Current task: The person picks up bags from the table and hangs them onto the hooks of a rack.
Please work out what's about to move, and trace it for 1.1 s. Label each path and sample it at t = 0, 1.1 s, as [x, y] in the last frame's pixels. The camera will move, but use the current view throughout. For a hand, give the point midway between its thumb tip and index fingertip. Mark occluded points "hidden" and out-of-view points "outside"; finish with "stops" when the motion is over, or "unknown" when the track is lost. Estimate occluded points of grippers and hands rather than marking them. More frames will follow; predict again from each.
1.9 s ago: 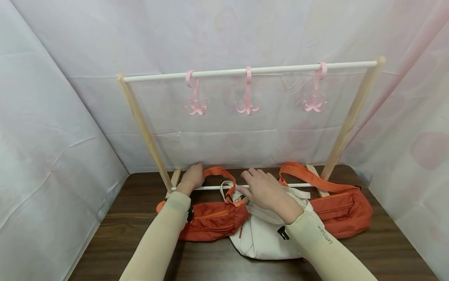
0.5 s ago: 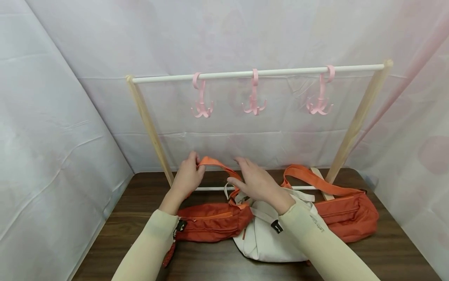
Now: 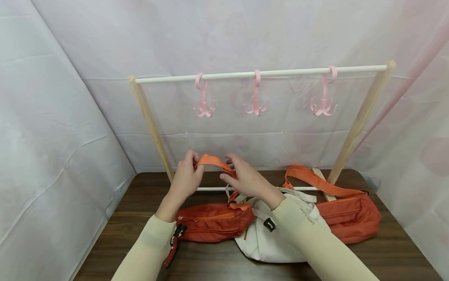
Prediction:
left hand: [197, 164] [188, 161]

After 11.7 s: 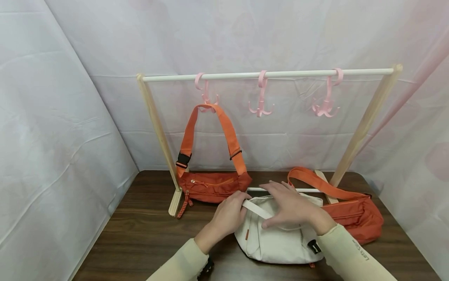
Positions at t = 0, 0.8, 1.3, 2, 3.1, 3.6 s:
cream shoulder bag: [279, 230] [279, 230] [279, 231] [281, 232] [284, 241] [284, 241]
left hand: [248, 204] [250, 202] [260, 209] [259, 204] [254, 183] [244, 176]
right hand: [261, 206] [273, 204] [275, 205] [272, 200] [265, 183] [276, 174]

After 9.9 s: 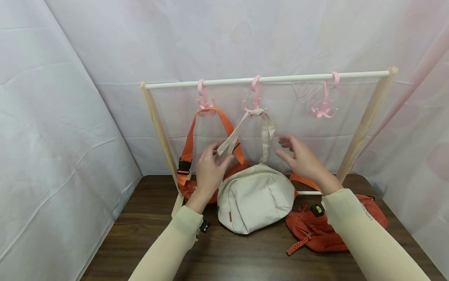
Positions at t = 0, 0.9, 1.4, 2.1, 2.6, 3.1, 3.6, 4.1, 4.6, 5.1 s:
left hand: [225, 151] [222, 164] [227, 173] [237, 187] [245, 193] [251, 201] [252, 204] unknown
right hand: [277, 144] [286, 163] [293, 167] [300, 168] [306, 169] [309, 172] [310, 180] [312, 180] [321, 175] [332, 168]

